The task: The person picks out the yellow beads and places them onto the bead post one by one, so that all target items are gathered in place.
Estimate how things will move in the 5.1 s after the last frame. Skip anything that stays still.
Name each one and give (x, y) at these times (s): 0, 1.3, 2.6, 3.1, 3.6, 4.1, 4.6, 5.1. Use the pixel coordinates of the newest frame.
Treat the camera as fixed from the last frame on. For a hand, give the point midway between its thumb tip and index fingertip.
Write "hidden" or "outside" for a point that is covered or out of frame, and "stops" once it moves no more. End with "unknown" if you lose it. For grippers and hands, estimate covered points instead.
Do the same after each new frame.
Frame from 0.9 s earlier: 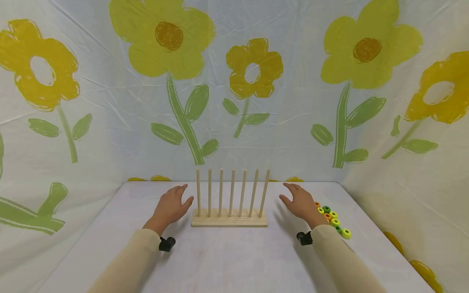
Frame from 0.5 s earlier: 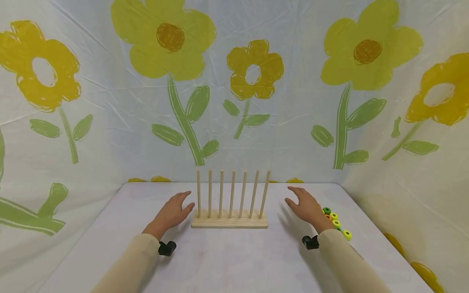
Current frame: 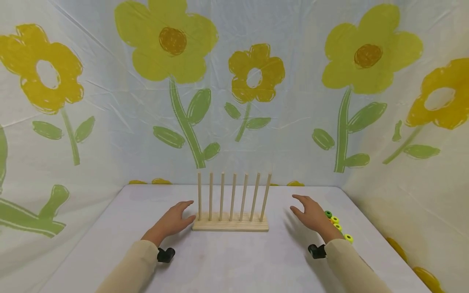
yellow bead: hidden hidden hidden (310, 218) (299, 211) (291, 205) (286, 200) (280, 193)
left hand: (194, 210) (196, 221) stops
right hand: (294, 203) (309, 219) (319, 225) (311, 222) (298, 211) (290, 206) (285, 202) (278, 194)

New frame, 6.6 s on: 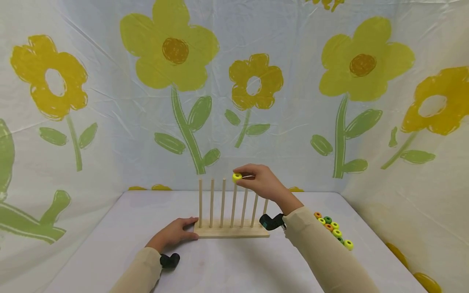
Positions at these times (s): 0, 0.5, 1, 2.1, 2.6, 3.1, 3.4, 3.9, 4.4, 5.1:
yellow bead: (237, 177) (228, 174) (220, 173) (204, 174) (202, 174) (201, 176) (201, 176) (201, 225) stops
right hand: (236, 178) (227, 174) (218, 174) (203, 175) (200, 175) (199, 175) (199, 176) (203, 175) (217, 174) (241, 175)

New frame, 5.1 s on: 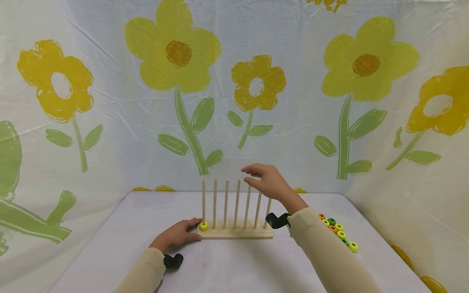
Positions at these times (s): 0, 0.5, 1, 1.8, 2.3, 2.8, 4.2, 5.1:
right hand: (244, 176) (261, 178) (274, 181) (290, 194) (297, 202) (304, 209) (318, 224) (320, 227)

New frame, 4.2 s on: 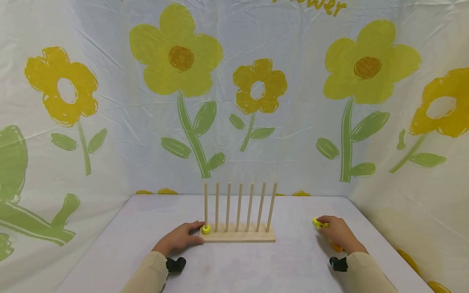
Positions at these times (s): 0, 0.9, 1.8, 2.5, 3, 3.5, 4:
yellow bead: (320, 227) (320, 228) (316, 226) (303, 215) (295, 208) (289, 203) (280, 197)
right hand: (321, 227) (323, 230) (316, 229) (301, 216) (295, 210) (289, 205) (280, 199)

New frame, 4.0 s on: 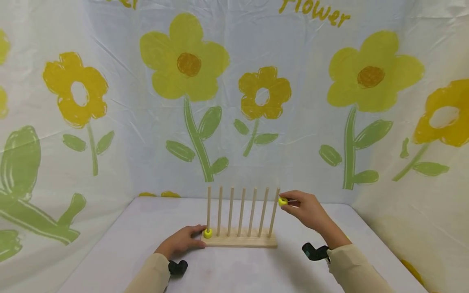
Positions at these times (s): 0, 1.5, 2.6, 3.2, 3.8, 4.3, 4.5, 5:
yellow bead: (283, 201) (248, 185) (225, 181) (216, 182) (211, 182) (209, 183) stops
right hand: (282, 204) (247, 186) (224, 182) (213, 182) (209, 183) (208, 185) stops

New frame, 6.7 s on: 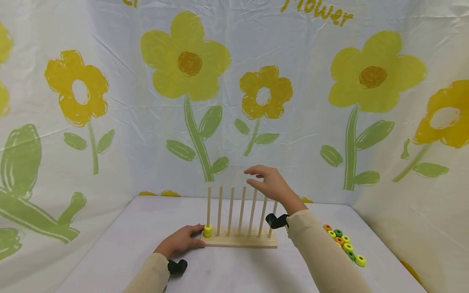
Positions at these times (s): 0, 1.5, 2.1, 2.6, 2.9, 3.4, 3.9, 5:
right hand: (246, 178) (287, 189) (298, 202) (305, 212) (309, 217) (314, 223) (315, 230) (319, 231)

